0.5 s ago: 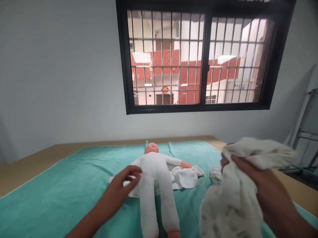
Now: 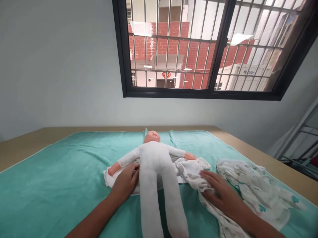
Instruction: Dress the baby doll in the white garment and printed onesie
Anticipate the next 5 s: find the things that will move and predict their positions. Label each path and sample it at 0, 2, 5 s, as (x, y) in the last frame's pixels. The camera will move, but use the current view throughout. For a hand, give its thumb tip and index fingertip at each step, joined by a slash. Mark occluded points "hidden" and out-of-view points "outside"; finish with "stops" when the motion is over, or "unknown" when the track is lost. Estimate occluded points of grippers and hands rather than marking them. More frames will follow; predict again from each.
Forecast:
baby doll with white body: (155, 159) (75, 147) (75, 147)
white garment with faint gray print: (211, 198) (199, 184) hidden
left hand: (140, 169)/(144, 166) (58, 154)/(63, 152) unknown
right hand: (206, 189)/(201, 175) (151, 144)/(152, 144) (268, 204)/(262, 205)

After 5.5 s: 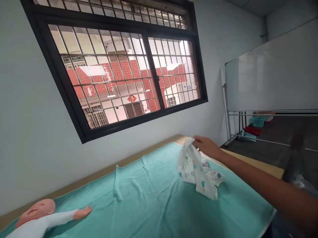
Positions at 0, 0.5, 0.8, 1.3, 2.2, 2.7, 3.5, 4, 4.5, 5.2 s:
teal-printed long-sleeved onesie: (195, 169) (153, 145) (128, 187) (99, 215) (128, 232) outside (130, 213) (137, 203) (134, 205) (137, 211)
right hand: (191, 141)/(193, 147) (146, 104)/(142, 107) (132, 122)/(133, 126) (120, 158)/(126, 157) (110, 187)/(118, 193) (145, 194)/(149, 203) (144, 169)/(153, 173) (149, 177)/(149, 174) (158, 198)/(160, 201) (166, 179)/(166, 179)

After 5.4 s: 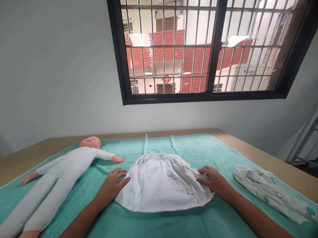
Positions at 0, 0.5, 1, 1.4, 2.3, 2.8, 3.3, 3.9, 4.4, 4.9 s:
left hand: (128, 177)/(127, 177) (129, 173)/(132, 171) (122, 172)/(122, 172) (111, 168)/(111, 166) (144, 210)/(145, 196) (151, 213)/(149, 215) (149, 200)/(144, 207) (142, 184)/(145, 182) (158, 169)/(157, 162) (165, 190)/(167, 176)
right hand: (199, 176)/(198, 174) (206, 165)/(201, 167) (203, 171)/(202, 169) (205, 167)/(203, 157) (190, 185)/(185, 174) (188, 173)/(185, 165) (190, 159)/(187, 153) (171, 197)/(164, 177) (197, 209)/(195, 206) (204, 177)/(210, 183)

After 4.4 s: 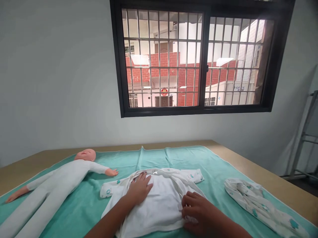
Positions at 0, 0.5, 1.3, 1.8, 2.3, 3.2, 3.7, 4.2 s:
left hand: (151, 183)/(151, 176) (157, 206)/(159, 191) (150, 231)/(152, 228) (150, 221)/(149, 225) (151, 226)/(150, 231) (152, 219)/(154, 220) (148, 212)/(152, 206) (147, 181)/(147, 175)
right hand: (188, 226)/(186, 223) (195, 191)/(201, 197) (197, 188)/(198, 192) (200, 187)/(200, 187) (202, 190)/(199, 185) (183, 210)/(177, 189) (181, 207)/(176, 193) (161, 180)/(161, 178)

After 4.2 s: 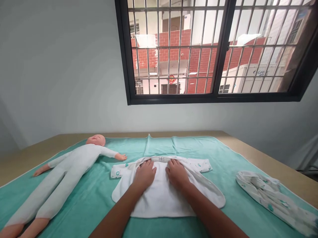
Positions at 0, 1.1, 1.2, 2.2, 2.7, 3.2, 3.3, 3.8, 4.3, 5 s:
left hand: (154, 167)/(154, 162) (155, 168)/(154, 160) (155, 168)/(154, 160) (157, 166)/(157, 163) (161, 172)/(161, 164) (161, 172)/(161, 164) (161, 172)/(161, 164) (156, 188)/(157, 178) (154, 204)/(156, 184) (67, 172)/(72, 164)
right hand: (168, 167)/(168, 165) (166, 167)/(170, 159) (166, 167)/(170, 159) (165, 167)/(165, 162) (163, 171)/(164, 162) (163, 171)/(164, 162) (163, 171)/(164, 162) (163, 189)/(162, 174) (164, 203)/(163, 182) (128, 174)/(132, 163)

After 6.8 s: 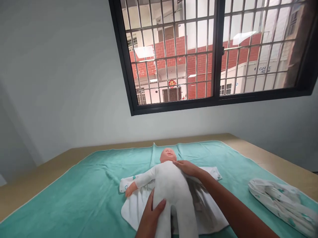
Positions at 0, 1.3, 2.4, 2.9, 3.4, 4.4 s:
baby doll with white body: (170, 184) (170, 177) (170, 182) (171, 182) (170, 183) (166, 183)
teal-printed long-sleeved onesie: (199, 202) (147, 200) (146, 202) (149, 195) (148, 195) (151, 203)
left hand: (164, 198)/(158, 187) (137, 178)/(136, 178) (149, 178)/(150, 177) (152, 173)/(150, 169) (160, 161)/(163, 157) (160, 176)/(156, 183)
right hand: (174, 161)/(173, 166) (136, 178)/(139, 173) (178, 171)/(181, 170) (178, 185)/(188, 169) unknown

